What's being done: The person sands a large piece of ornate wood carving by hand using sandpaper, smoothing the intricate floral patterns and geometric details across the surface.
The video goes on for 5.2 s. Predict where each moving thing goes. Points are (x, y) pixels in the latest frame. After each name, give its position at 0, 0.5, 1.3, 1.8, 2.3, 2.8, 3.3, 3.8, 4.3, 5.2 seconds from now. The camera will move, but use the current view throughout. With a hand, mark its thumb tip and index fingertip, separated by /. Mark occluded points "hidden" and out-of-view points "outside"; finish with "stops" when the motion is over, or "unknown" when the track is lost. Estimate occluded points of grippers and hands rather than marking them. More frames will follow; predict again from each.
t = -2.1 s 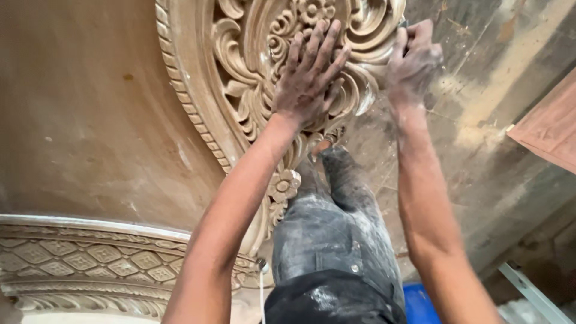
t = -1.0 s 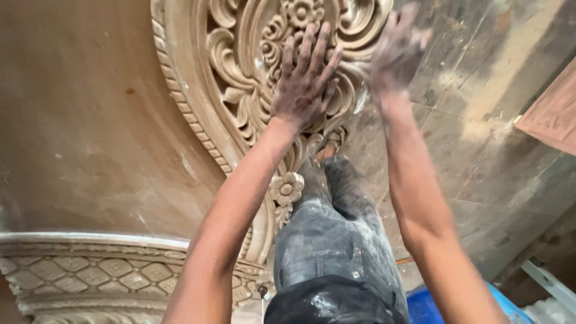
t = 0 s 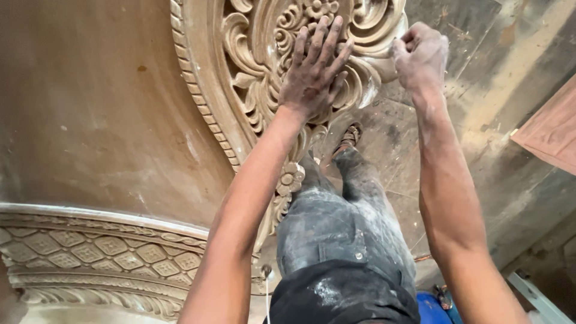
small folded piece of dark sandpaper: (404, 50) (417, 61) (402, 9) outside (412, 36) (416, 44) outside outside outside outside
left hand: (342, 74)/(350, 37) (346, 67)/(353, 36) (366, 71)/(343, 30) (374, 77)/(348, 37) (375, 76)/(348, 34) (376, 76)/(352, 32) (404, 11)/outside (408, 12)/outside (402, 18)/outside (401, 12)/outside
right hand: (402, 35)/(406, 40) (416, 43)/(412, 51) (397, 0)/(405, 4) (406, 3)/(415, 8) (407, 11)/(415, 14) (420, 45)/(421, 48) outside outside outside outside

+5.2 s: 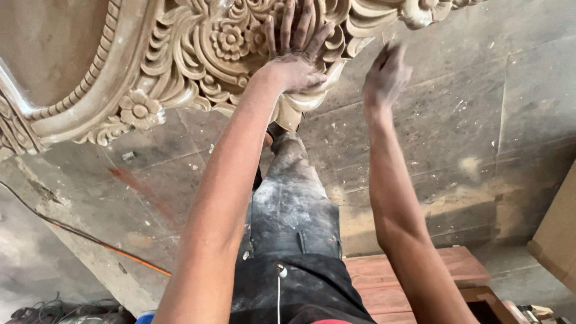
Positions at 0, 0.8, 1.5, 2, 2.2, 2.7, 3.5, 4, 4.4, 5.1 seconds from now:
small folded piece of dark sandpaper: (390, 41) (435, 27) (457, 15) (448, 13) (469, 38) (451, 43) (471, 18) (466, 16) (474, 24) (487, 36)
right hand: (395, 43)/(394, 48) (430, 38)/(428, 39) (449, 24)/(444, 34) (453, 25)/(448, 33) (474, 30)/(469, 40) (468, 30)/(456, 36) (478, 23)/(473, 30) (482, 27)/(475, 42) (485, 21)/(473, 27) (483, 44)/(482, 52)

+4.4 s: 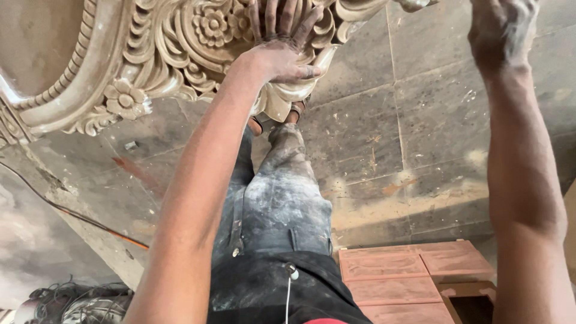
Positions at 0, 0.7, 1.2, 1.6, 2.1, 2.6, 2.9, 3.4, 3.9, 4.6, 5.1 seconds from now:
small folded piece of dark sandpaper: outside (489, 12) (361, 119) (347, 122) (380, 75) (475, 6) outside outside outside outside outside
left hand: (318, 74)/(315, 9) (318, 73)/(316, 8) (321, 75)/(317, 6) (322, 82)/(321, 14) (375, 59)/(395, 30) (412, 3)/outside outside outside outside outside outside
right hand: outside/(472, 2) (485, 21)/(484, 30) (357, 117)/(362, 113) (345, 120)/(348, 112) (395, 70)/(395, 78) outside/(477, 1) outside outside outside outside outside

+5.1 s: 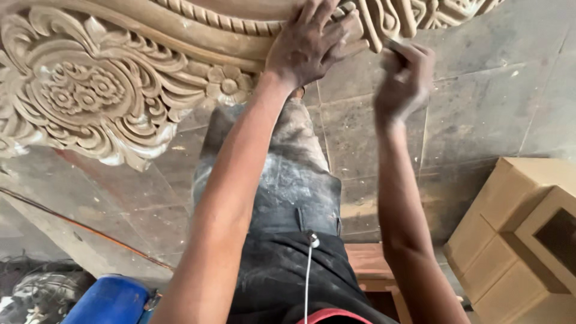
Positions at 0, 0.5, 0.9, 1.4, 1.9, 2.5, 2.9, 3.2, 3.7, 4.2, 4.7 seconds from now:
small folded piece of dark sandpaper: (392, 46) (404, 54) (395, 51) (410, 58) (410, 56) (419, 55) (414, 39) (413, 32) (347, 10) outside outside
left hand: (342, 48)/(354, 22) (339, 42)/(349, 17) (335, 39)/(328, 22) (331, 27)/(318, 24) (336, 35)/(332, 14) (376, 19)/(383, 13) (311, 51)/(312, 41) (291, 45)/(292, 34) outside outside outside
right hand: (394, 55)/(400, 55) (404, 54)/(410, 55) (389, 48)/(395, 34) (403, 54)/(412, 42) (404, 53)/(413, 43) (419, 54)/(426, 47) (412, 45)/(420, 35) (411, 35)/(417, 25) (344, 12)/(350, 18) outside outside

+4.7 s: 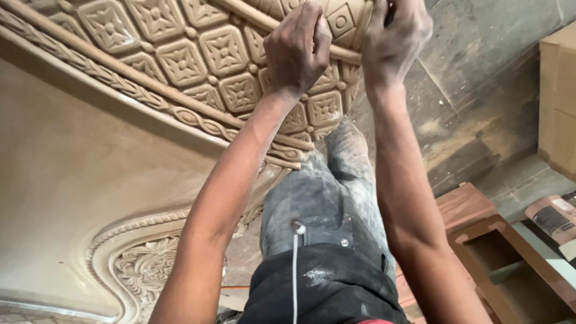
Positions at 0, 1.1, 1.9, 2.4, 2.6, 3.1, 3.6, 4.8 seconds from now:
small folded piece of dark sandpaper: (390, 13) (362, 62) (374, 58) (386, 24) (385, 33) (377, 54) (343, 80) (380, 41)
left hand: (317, 20)/(316, 17) (321, 18)/(319, 12) (305, 15)/(312, 12) (304, 22)/(311, 21) (305, 22)/(311, 18) (316, 34)/(317, 26) (330, 50)/(330, 40) (348, 63)/(352, 61)
right hand: (379, 1)/(381, 11) (361, 44)/(363, 52) (371, 31)/(375, 44) (381, 3)/(384, 19) (375, 17)/(387, 28) (362, 42)/(370, 47) (333, 72)/(338, 70) (386, 30)/(384, 34)

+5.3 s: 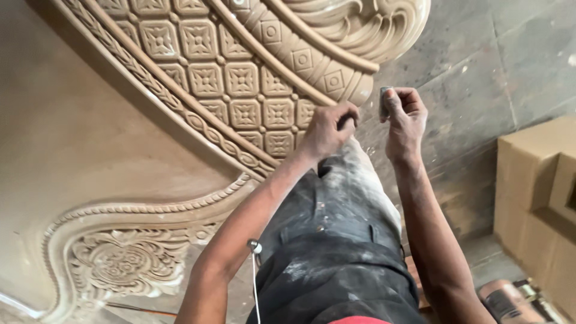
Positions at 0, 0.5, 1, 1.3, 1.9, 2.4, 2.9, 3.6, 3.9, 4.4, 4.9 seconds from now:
small folded piece of dark sandpaper: (384, 103) (403, 83) (371, 75) (334, 88) hidden hidden hidden hidden hidden hidden hidden
left hand: (352, 120)/(358, 115) (385, 133)/(387, 136) (381, 139)/(387, 129) (322, 112)/(323, 111) (266, 79)/(258, 69) (265, 78)/(257, 69) (267, 78)/(258, 68) (263, 75)/(256, 67) stops
right hand: (391, 92)/(389, 96) (409, 72)/(411, 75) (373, 78)/(374, 73) (325, 86)/(323, 80) (276, 73)/(277, 70) (286, 71)/(287, 75) (289, 80)/(290, 79) (293, 79)/(291, 75) (297, 80)/(298, 77) (301, 83)/(302, 83) (290, 84)/(292, 83)

